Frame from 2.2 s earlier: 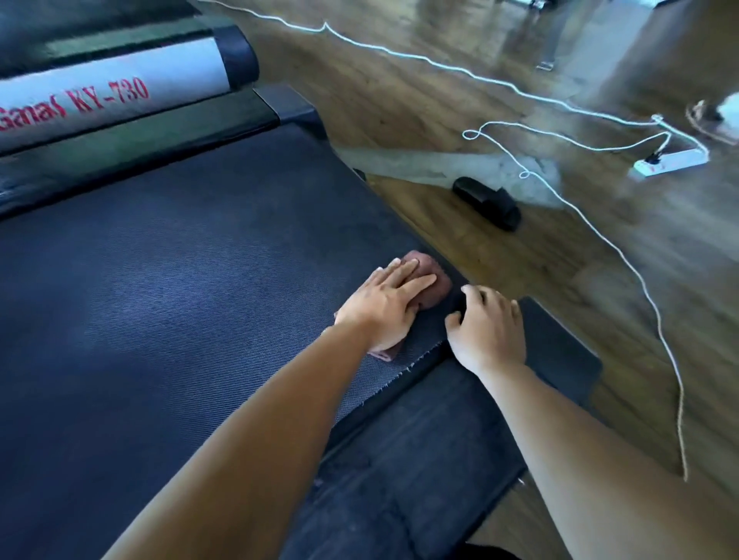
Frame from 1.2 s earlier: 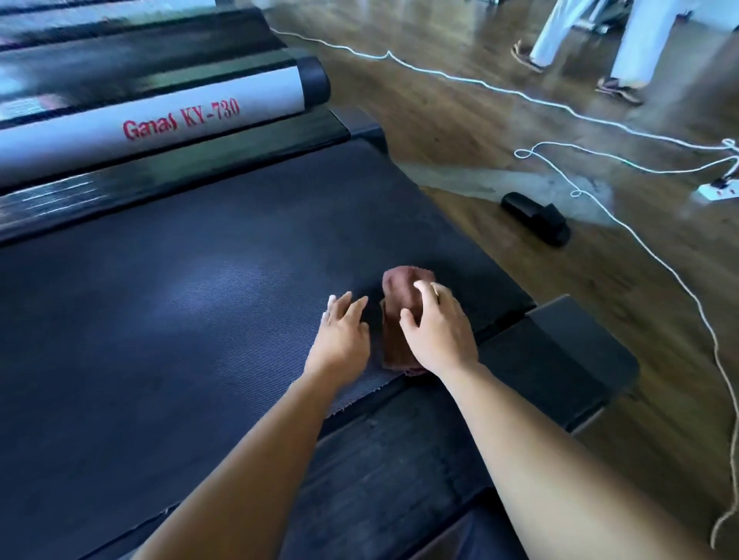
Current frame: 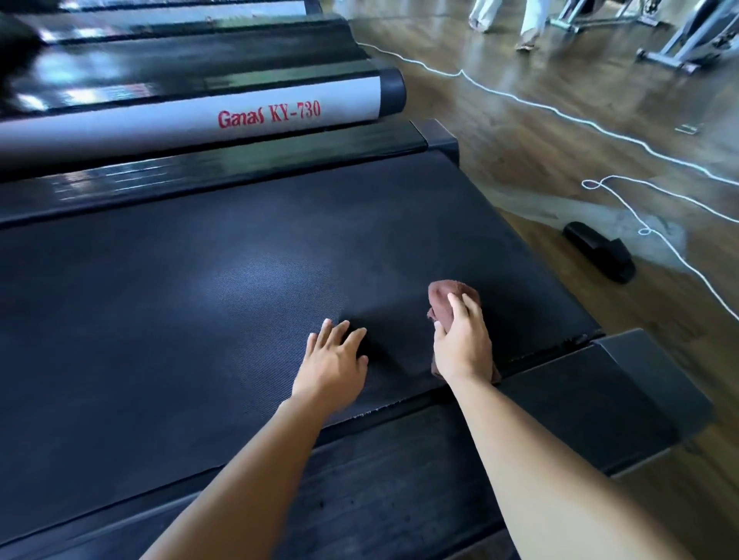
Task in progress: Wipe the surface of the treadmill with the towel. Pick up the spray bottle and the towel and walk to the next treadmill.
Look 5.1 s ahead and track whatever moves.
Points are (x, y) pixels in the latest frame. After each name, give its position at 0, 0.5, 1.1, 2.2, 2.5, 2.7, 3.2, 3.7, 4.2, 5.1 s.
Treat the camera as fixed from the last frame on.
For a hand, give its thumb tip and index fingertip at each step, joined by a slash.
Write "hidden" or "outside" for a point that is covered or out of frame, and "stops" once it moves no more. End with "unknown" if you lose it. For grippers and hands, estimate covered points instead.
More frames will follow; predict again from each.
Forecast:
brown towel: (457, 327) (310, 340) (42, 416) outside outside outside (28, 375) (113, 239) hidden hidden
left hand: (362, 351)/(360, 322) (242, 376)/(240, 342) outside outside outside outside outside outside unknown
right hand: (440, 325)/(450, 295) (300, 348)/(307, 308) (23, 427)/(20, 377) outside outside outside (12, 379)/(5, 321) (95, 239)/(97, 170) unknown

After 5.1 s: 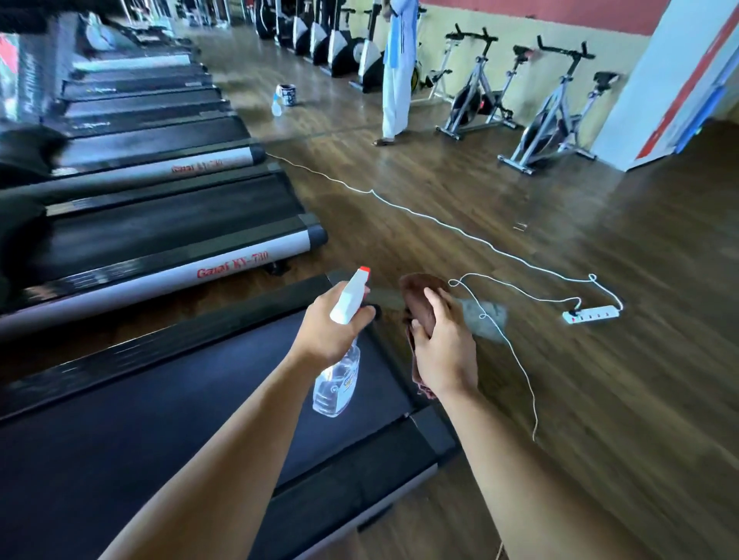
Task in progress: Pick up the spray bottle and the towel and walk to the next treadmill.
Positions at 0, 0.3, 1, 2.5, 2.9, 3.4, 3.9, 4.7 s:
brown towel: (425, 327) (500, 311) (508, 246) (481, 163) (428, 132) (392, 118) (353, 102) (272, 92)
clear spray bottle with white and red trigger: (339, 353) (431, 330) (452, 247) (462, 169) (408, 134) (372, 113) (343, 94) (263, 93)
left hand: (370, 309)/(369, 295) (450, 291)/(444, 280) (465, 225)/(462, 218) (454, 157)/(449, 152) (404, 127)/(400, 124) (369, 106)/(364, 104) (336, 89)/(331, 87) (255, 89)/(251, 87)
right hand: (415, 322)/(426, 291) (492, 304)/(501, 274) (503, 240)/(510, 217) (475, 162)/(474, 147) (423, 132)/(423, 118) (388, 117)/(387, 105) (350, 103)/(347, 92) (268, 92)/(262, 83)

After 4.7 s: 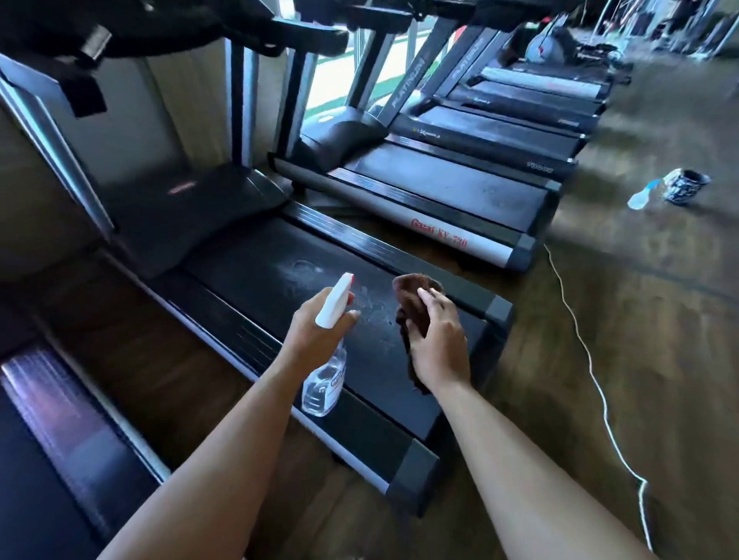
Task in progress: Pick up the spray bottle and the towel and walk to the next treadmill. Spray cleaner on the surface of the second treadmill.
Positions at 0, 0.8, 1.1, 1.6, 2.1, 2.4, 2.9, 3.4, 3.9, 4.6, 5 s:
brown towel: (418, 326) (348, 243) (301, 228) (271, 213) (296, 207) (297, 206) (293, 224) (298, 250) (305, 290) (287, 321) (260, 325)
clear spray bottle with white and red trigger: (328, 356) (278, 270) (229, 250) (197, 217) (235, 204) (240, 195) (235, 205) (250, 228) (272, 270) (254, 304) (225, 310)
left hand: (355, 314)/(353, 302) (288, 235)/(286, 228) (242, 219)/(241, 211) (215, 194)/(218, 188) (253, 187)/(256, 180) (259, 183)/(264, 178) (254, 195)/(258, 189) (268, 220)/(272, 214) (285, 263)/(289, 258) (268, 296)/(271, 291) (238, 300)/(242, 296)
right hand: (409, 322)/(419, 292) (342, 240)/(346, 217) (294, 226)/(299, 205) (265, 210)/(275, 193) (291, 203)/(303, 190) (296, 201)/(310, 192) (293, 218)/(308, 211) (297, 246)/(312, 239) (304, 289)/(316, 281) (286, 317)/(298, 310) (260, 320)/(272, 311)

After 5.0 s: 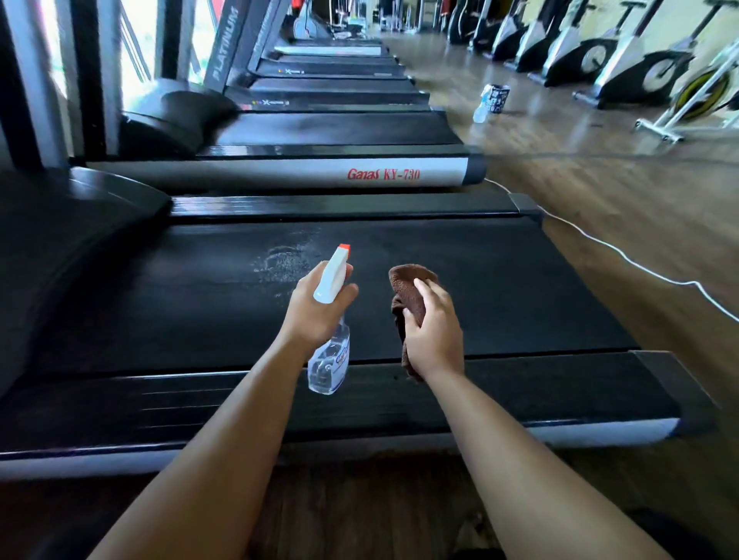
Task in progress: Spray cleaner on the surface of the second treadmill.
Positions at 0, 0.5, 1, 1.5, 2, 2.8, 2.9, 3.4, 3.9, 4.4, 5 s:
brown towel: (412, 316) (388, 340) (339, 347) (317, 366) (319, 369) (320, 370) (319, 370) (328, 371) (380, 379) stops
clear spray bottle with white and red trigger: (330, 329) (308, 357) (269, 365) (232, 362) (222, 368) (193, 402) (201, 400) (238, 378) (286, 364) (294, 369) (324, 350)
left hand: (355, 288)/(352, 278) (331, 310)/(328, 297) (287, 318)/(283, 315) (248, 321)/(247, 321) (230, 327)/(230, 329) (193, 349)/(193, 352) (206, 347)/(206, 347) (258, 332)/(261, 332) (310, 326)/(309, 323) (333, 335)/(337, 335) (353, 317)/(357, 315)
right hand: (409, 308)/(419, 279) (383, 333)/(391, 301) (330, 343)/(338, 317) (308, 370)/(312, 346) (303, 378)/(313, 351) (307, 379)/(314, 353) (308, 379)/(313, 353) (317, 383)/(319, 355) (370, 392)/(376, 364) stops

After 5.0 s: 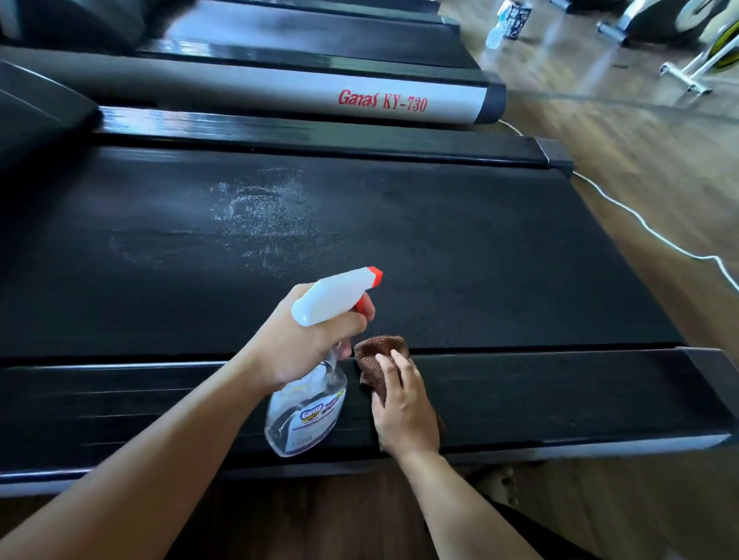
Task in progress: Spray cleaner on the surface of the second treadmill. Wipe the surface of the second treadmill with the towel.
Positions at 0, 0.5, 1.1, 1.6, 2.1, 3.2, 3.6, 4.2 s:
brown towel: (388, 382) (388, 382) (389, 383) (383, 376) (311, 378) (210, 375) (200, 376) (196, 390)
clear spray bottle with white and red trigger: (316, 372) (308, 384) (202, 448) (152, 459) (87, 395) outside outside outside
left hand: (363, 320)/(369, 314) (357, 328)/(353, 329) (256, 374)/(244, 382) (195, 382)/(186, 393) (100, 341)/(90, 325) outside outside (190, 373)/(143, 340)
right hand: (374, 398)/(381, 359) (373, 398)/(382, 358) (377, 394)/(383, 358) (371, 387)/(380, 352) (299, 386)/(309, 350) (189, 388)/(202, 348) (179, 390)/(200, 346) (258, 387)/(272, 353)

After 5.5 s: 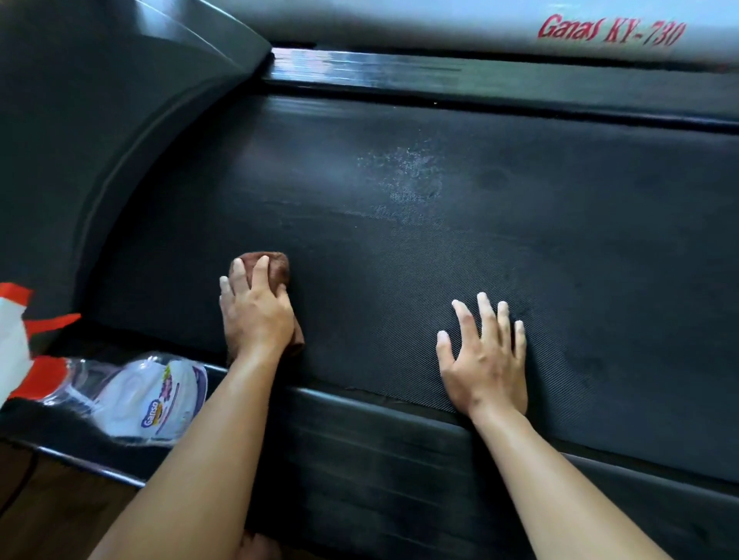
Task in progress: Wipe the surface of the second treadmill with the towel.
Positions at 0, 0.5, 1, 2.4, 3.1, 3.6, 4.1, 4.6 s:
brown towel: (263, 303) (366, 246) (280, 266) (402, 317) (394, 320) (328, 260) (322, 311) (383, 291)
left hand: (277, 287)/(259, 260) (390, 241)/(383, 209) (294, 254)/(276, 228) (411, 321)/(415, 299) (405, 330)/(407, 298) (344, 254)/(329, 222) (333, 317)/(321, 270) (391, 308)/(404, 270)

